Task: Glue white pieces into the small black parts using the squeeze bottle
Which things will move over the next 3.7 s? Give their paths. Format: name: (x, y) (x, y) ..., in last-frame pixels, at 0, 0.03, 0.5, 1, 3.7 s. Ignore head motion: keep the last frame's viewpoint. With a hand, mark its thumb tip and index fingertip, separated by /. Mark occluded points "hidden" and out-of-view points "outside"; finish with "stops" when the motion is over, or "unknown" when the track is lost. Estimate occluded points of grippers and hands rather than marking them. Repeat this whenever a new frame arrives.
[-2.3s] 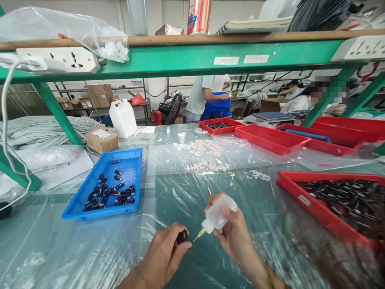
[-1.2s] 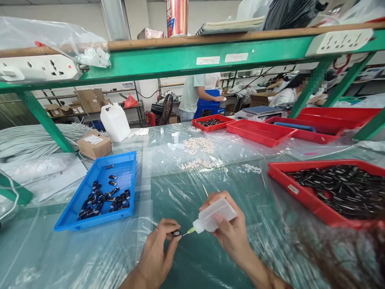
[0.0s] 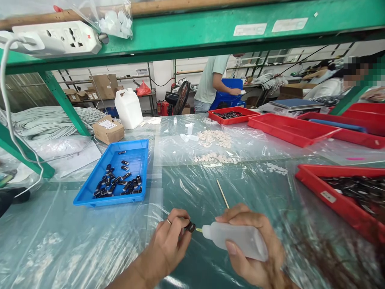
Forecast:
translucent squeeze bottle: (236, 240) (237, 240) (238, 243) (240, 245) (244, 170)
right hand: (233, 237)/(232, 227) (233, 237)/(232, 227) (235, 238)/(234, 230) (231, 237)/(236, 230) (238, 168)/(239, 167)

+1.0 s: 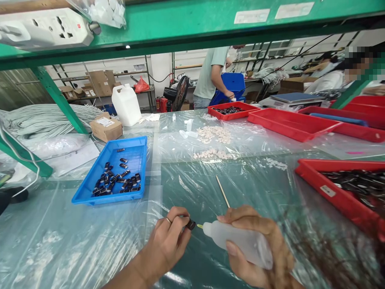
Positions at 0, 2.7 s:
translucent squeeze bottle: (239, 242) (243, 166)
right hand: (230, 235)/(235, 228) (237, 164)/(238, 163)

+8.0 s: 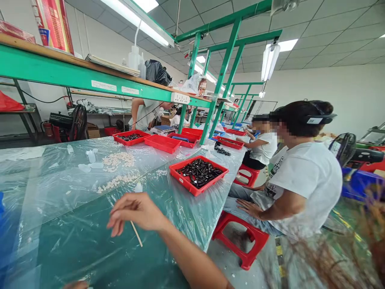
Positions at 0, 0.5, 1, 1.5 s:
tiny white piece: hidden (77, 277) outside outside
right hand: (112, 220)/(111, 213) (75, 277)/(80, 272) outside outside

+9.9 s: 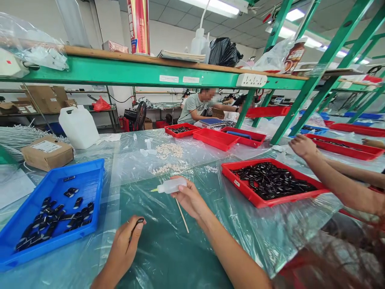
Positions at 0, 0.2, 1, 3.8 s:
translucent squeeze bottle: (172, 185) (178, 189) (176, 218) (191, 235)
small black oval part: (140, 221) (144, 223) (160, 241) (167, 254)
left hand: (141, 223)/(144, 224) (144, 227)/(148, 229) (162, 245)/(164, 246) (165, 253)/(173, 253)
right hand: (177, 182)/(171, 183) (182, 182)/(174, 183) (173, 201)/(180, 214) (181, 237)/(195, 251)

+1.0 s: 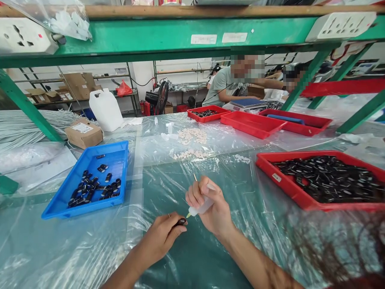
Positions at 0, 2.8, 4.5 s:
translucent squeeze bottle: (203, 205) (224, 227) (221, 210)
small black oval part: (181, 222) (188, 235) hidden
left hand: (183, 226)/(185, 226) (186, 233)/(194, 235) unknown
right hand: (201, 186)/(207, 201) (214, 228)/(227, 243) (229, 188)/(231, 205)

